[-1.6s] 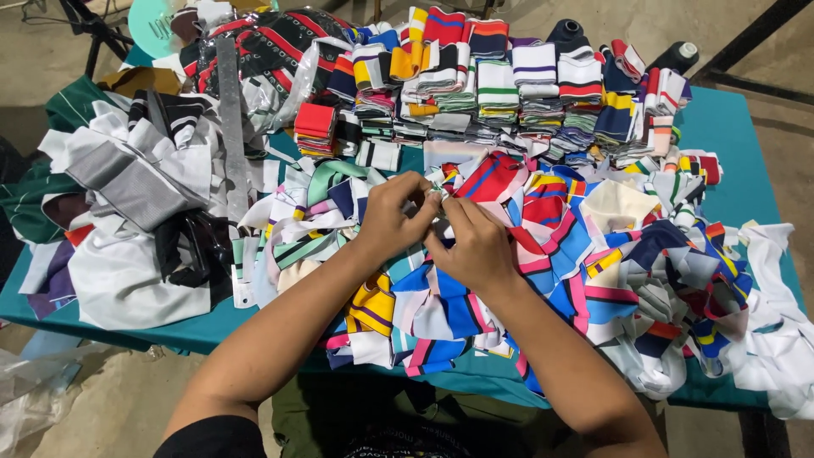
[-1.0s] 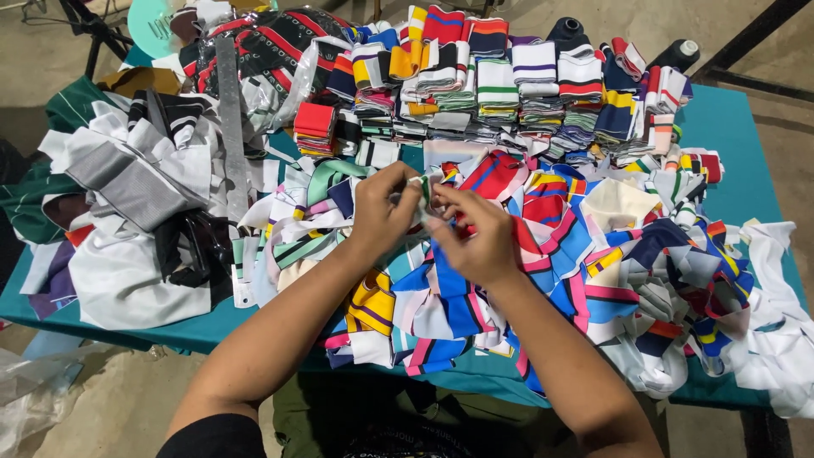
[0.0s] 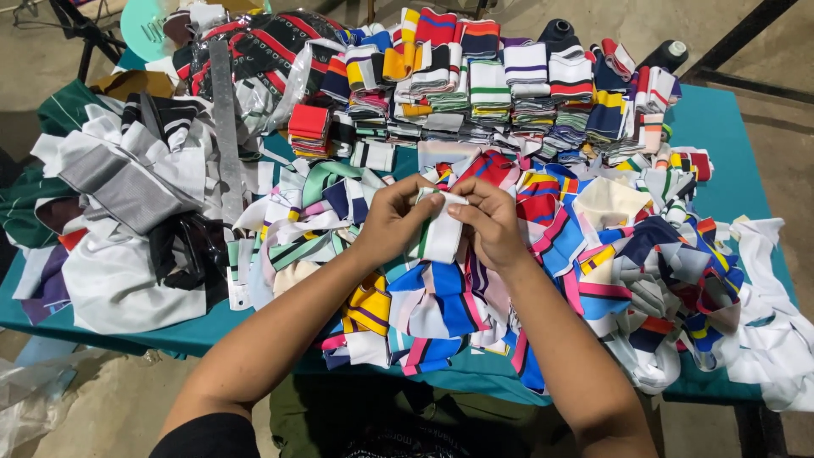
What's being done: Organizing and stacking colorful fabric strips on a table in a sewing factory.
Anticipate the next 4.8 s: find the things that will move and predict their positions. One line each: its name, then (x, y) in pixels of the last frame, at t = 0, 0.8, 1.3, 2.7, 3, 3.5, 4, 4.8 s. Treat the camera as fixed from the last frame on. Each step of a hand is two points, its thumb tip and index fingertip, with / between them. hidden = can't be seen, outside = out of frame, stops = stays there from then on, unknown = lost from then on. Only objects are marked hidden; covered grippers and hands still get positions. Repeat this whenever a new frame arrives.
white fabric strip with green stripes: (440, 229) (437, 225) (433, 226) (440, 215) (440, 215) (444, 209) stops
left hand: (442, 194)/(447, 201) (439, 192)/(445, 187) (439, 191)/(448, 183) (433, 189)/(439, 181) (433, 191)/(438, 183) (432, 196)/(437, 188) (428, 194)/(433, 189) (423, 189)/(433, 195)
right hand: (447, 206)/(450, 201) (445, 197)/(447, 192) (442, 196)/(439, 194) (446, 202)/(444, 195) (447, 202)/(441, 195) (444, 209)/(444, 190) (454, 201)/(446, 185) (462, 199)/(448, 182)

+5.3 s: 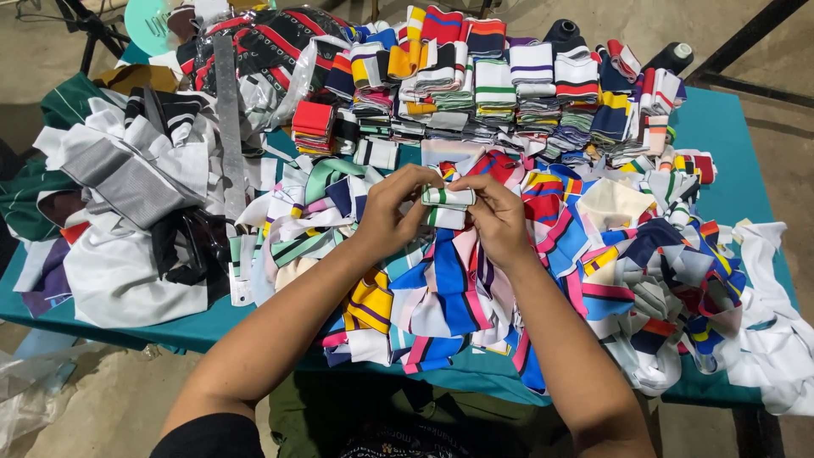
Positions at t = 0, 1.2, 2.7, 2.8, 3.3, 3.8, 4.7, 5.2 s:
white fabric strip with green stripes: (448, 205) (451, 192) (430, 192) (430, 192) (436, 195) (447, 183) (429, 196) (434, 106)
left hand: (431, 189)/(442, 184) (441, 198)/(441, 186) (438, 186)/(440, 181) (439, 186)/(439, 185) (437, 184)/(430, 183) (446, 199)/(443, 184) (437, 201)/(418, 212) (384, 194)/(381, 187)
right hand: (468, 198)/(450, 186) (449, 197)/(455, 180) (438, 212)/(439, 190) (440, 210)/(437, 194) (440, 209)/(433, 200) (469, 180)/(458, 174) (444, 207)/(442, 185) (450, 121)/(456, 101)

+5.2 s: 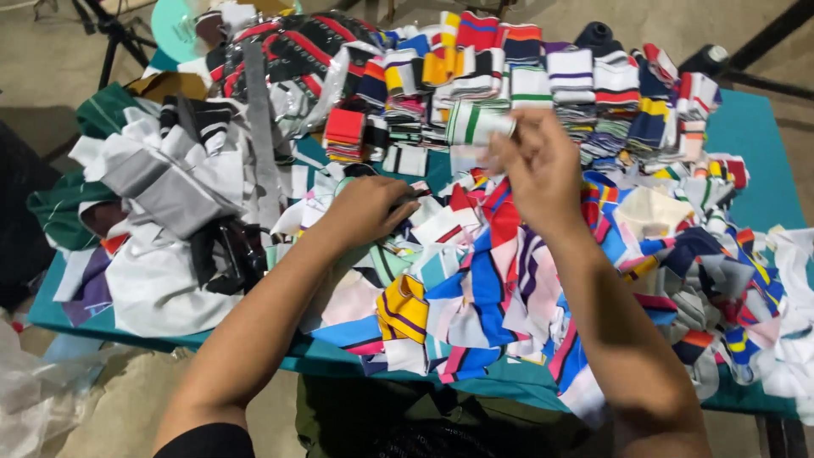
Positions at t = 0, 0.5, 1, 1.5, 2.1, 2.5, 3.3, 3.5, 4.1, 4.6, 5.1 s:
white fabric strip with green stripes: (477, 125) (413, 137) (402, 157) (406, 155) (404, 165) (408, 156) (407, 162) stops
left hand: (416, 208)/(411, 200) (417, 203)/(410, 201) (409, 188)/(401, 191) (404, 187)/(406, 167) (405, 194)/(401, 184) (407, 188)/(401, 184) (462, 297)/(460, 287) (504, 300)/(481, 299) (523, 349)/(526, 319) (503, 343)/(518, 323) (606, 378)/(597, 346)
right hand: (493, 140)/(500, 119) (426, 138)/(430, 129) (414, 156)/(419, 152) (416, 153)/(425, 150) (402, 171)/(391, 157) (405, 159)/(402, 144) (415, 319)/(397, 283) (457, 330)/(466, 300) (608, 292)/(636, 289) (646, 307)/(655, 319) (646, 350)/(649, 315)

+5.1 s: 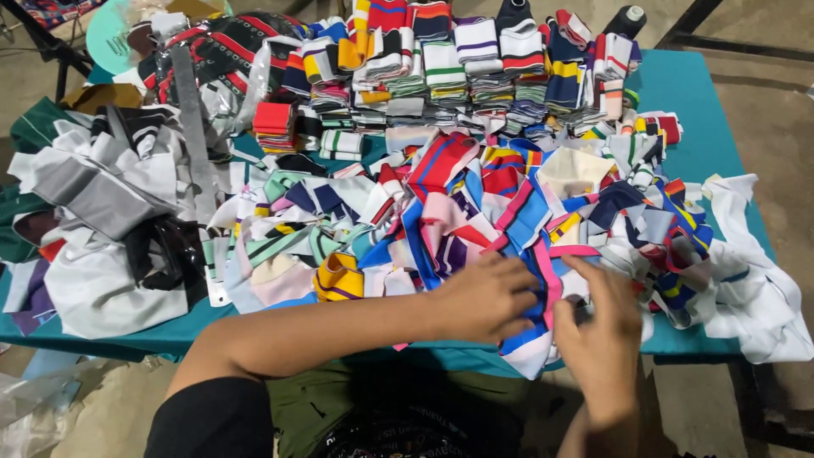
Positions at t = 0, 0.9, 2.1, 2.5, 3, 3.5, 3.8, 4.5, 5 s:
pale blue strip with black stripe: hidden hidden (450, 229) (451, 231) (465, 212) (456, 218) (451, 220) (476, 232) (476, 232)
mint strip with black stripes: (285, 243) (285, 243) (285, 243) (285, 243) (285, 243) (285, 243) (307, 237) (360, 223) (345, 249)
left hand: (534, 327)/(527, 299) (529, 354)/(553, 347) (370, 231)/(378, 230) (336, 252)/(331, 225) (347, 266)/(344, 240) (335, 254)/(341, 244) (305, 243)/(285, 213) (376, 212)/(377, 207) (333, 219)/(330, 208)
right hand: (567, 296)/(567, 262) (595, 336)/(609, 302) (515, 254)/(517, 205) (504, 236)/(489, 217) (491, 198)/(474, 179) (481, 212)/(464, 176) (425, 233)/(422, 191) (387, 299)/(388, 247) (374, 272)/(385, 270)

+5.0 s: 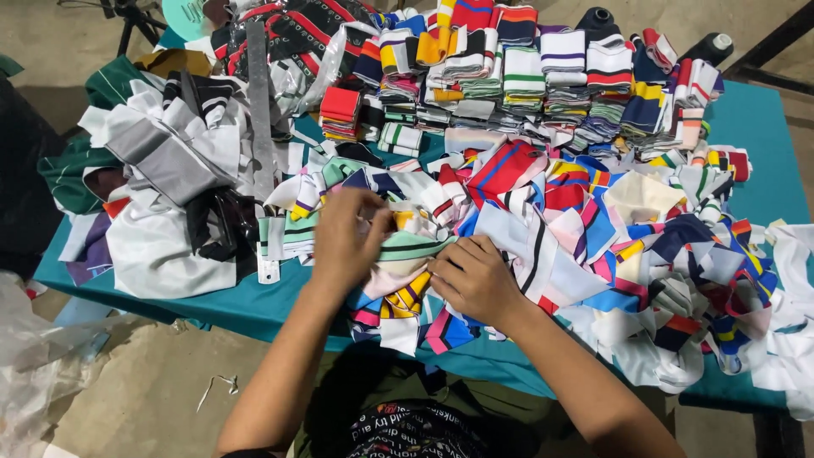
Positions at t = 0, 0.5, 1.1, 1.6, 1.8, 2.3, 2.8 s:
mint green fabric strip: (341, 169) (328, 182) (323, 179) (387, 213) (398, 213) (463, 215) (484, 246)
mint strip with black stripes: (407, 247) (402, 248) (371, 227) (345, 209) stops
left hand: (389, 213)/(387, 202) (341, 196)/(333, 187) (291, 193)/(298, 191) (399, 226)/(399, 214) (436, 254)/(451, 249) (483, 310)/(509, 284) (468, 255)/(495, 238)
right hand: (422, 273)/(432, 271) (425, 270)/(413, 248) (363, 218)/(361, 215) (405, 178)/(378, 191) (391, 216)/(383, 188) (436, 165)/(439, 139) (499, 236)/(484, 227)

